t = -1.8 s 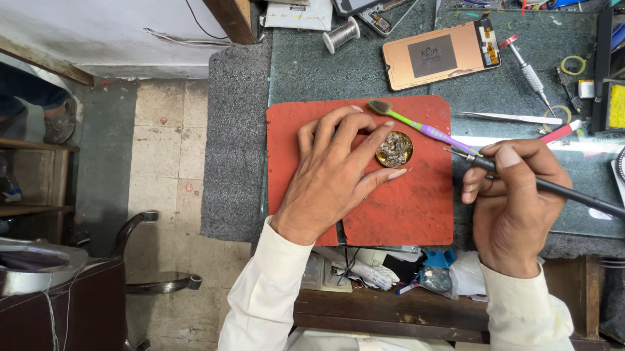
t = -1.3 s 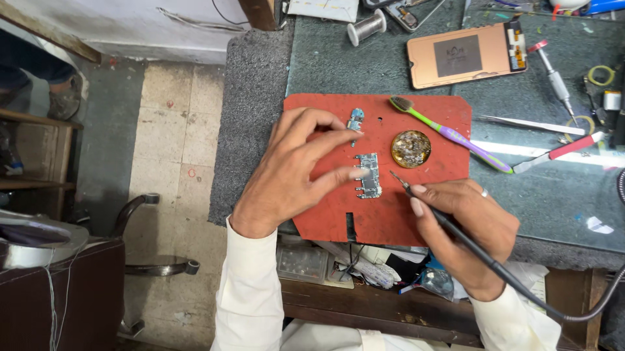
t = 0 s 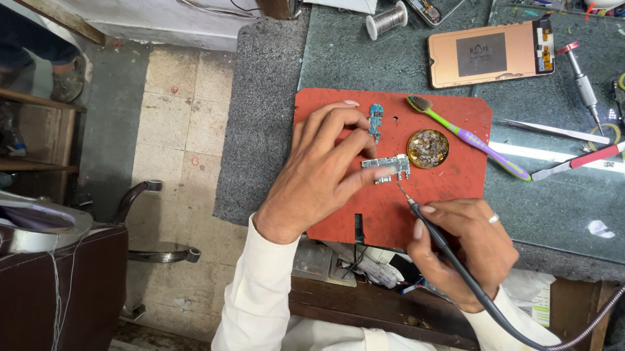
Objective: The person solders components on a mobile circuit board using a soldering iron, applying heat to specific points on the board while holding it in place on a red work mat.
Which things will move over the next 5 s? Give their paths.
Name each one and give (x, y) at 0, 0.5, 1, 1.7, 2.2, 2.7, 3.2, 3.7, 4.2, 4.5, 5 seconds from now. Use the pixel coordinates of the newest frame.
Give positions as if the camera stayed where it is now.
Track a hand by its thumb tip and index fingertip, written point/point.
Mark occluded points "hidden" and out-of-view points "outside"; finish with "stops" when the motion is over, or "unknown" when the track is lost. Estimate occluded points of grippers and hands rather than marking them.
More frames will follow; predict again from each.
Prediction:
black soldering iron: (446, 249) (437, 247) (436, 246) (436, 246) (434, 246) (435, 247) (436, 249) (436, 248) (433, 246) stops
left hand: (386, 178)/(368, 154) (371, 173)/(388, 158) (374, 173)/(391, 161) stops
right hand: (421, 218)/(432, 211) (412, 216)/(417, 208) (411, 215)/(416, 206) (411, 214)/(416, 206) (410, 218)/(415, 207) (411, 220)/(415, 211) (414, 222)/(420, 214) (412, 221)/(419, 212) (408, 219)/(413, 212) stops

